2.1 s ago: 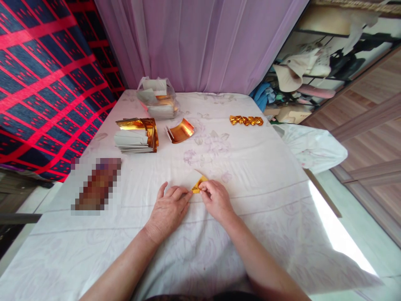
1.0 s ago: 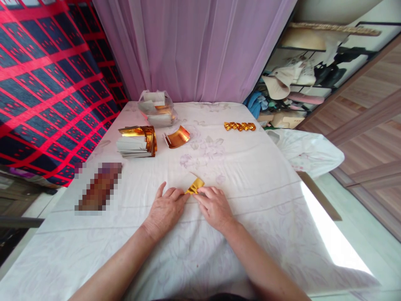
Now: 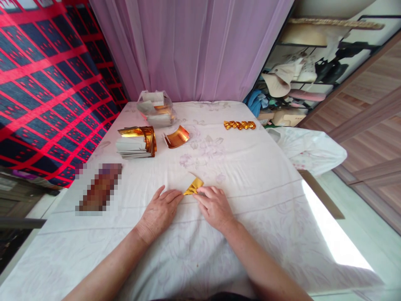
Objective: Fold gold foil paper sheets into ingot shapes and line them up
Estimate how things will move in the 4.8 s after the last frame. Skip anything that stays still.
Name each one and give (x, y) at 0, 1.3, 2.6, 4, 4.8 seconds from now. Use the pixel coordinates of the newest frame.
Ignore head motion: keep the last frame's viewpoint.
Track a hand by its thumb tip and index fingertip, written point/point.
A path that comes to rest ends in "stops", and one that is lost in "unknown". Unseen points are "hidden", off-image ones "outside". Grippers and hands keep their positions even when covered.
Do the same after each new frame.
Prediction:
left hand: (173, 203)/(184, 196) (180, 202)/(185, 196) (189, 201)/(191, 190) (190, 194)/(191, 190) (187, 196)/(190, 192)

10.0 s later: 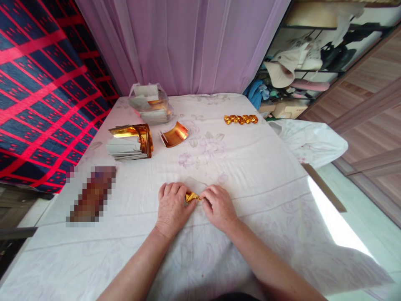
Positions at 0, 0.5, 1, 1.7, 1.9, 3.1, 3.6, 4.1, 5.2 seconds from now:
left hand: (194, 198)/(189, 195) (187, 199)/(190, 193) (187, 199)/(190, 194) (184, 200)/(190, 194) (182, 200)/(190, 193) (184, 200)/(191, 193) (185, 200)/(191, 193) (186, 199)/(191, 192) (190, 200)/(192, 197)
right hand: (206, 199)/(200, 200) (206, 199)/(201, 200) (198, 199)/(200, 200) (205, 199)/(200, 199) (203, 199)/(200, 199) (193, 202)/(199, 198) (193, 202)/(199, 199) (194, 202)/(195, 198) (205, 200)/(198, 199)

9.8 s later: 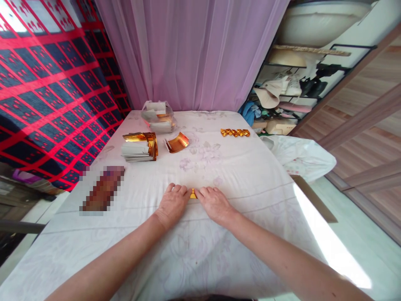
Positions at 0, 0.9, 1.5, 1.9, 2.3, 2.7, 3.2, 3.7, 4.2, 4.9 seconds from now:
left hand: (186, 197)/(192, 193) (189, 206)/(192, 195) (184, 204)/(191, 194) (184, 204)/(190, 195) (184, 205)/(190, 195) (193, 204)/(197, 194) (195, 204)/(197, 194) (195, 205)/(196, 195) (191, 204)/(197, 194) (179, 200)/(190, 193)
right hand: (203, 198)/(194, 193) (200, 201)/(196, 200) (200, 209)/(192, 200) (201, 214)/(193, 205) (196, 214)/(192, 203) (199, 216)/(194, 205) (202, 213)/(196, 205) (206, 209)/(201, 207) (204, 208)/(200, 207) (195, 197)/(193, 200)

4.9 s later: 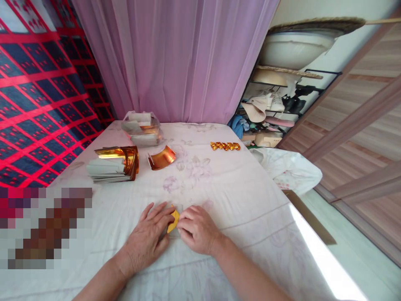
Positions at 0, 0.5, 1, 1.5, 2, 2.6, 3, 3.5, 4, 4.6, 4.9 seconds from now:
left hand: (160, 233)/(174, 222) (163, 233)/(173, 225) (165, 233)/(172, 226) (166, 233)/(172, 225) (171, 232)/(172, 226) (168, 230)/(173, 221) (168, 229)/(173, 220) stops
right hand: (180, 228)/(178, 232) (179, 227)/(178, 231) (179, 227)/(178, 231) (179, 227)/(178, 232) (181, 227)/(177, 231) (191, 226)/(178, 228) (185, 234)/(178, 231) (180, 235)/(178, 234) (177, 237)/(176, 235) (176, 237)/(174, 233) (178, 234)/(174, 231)

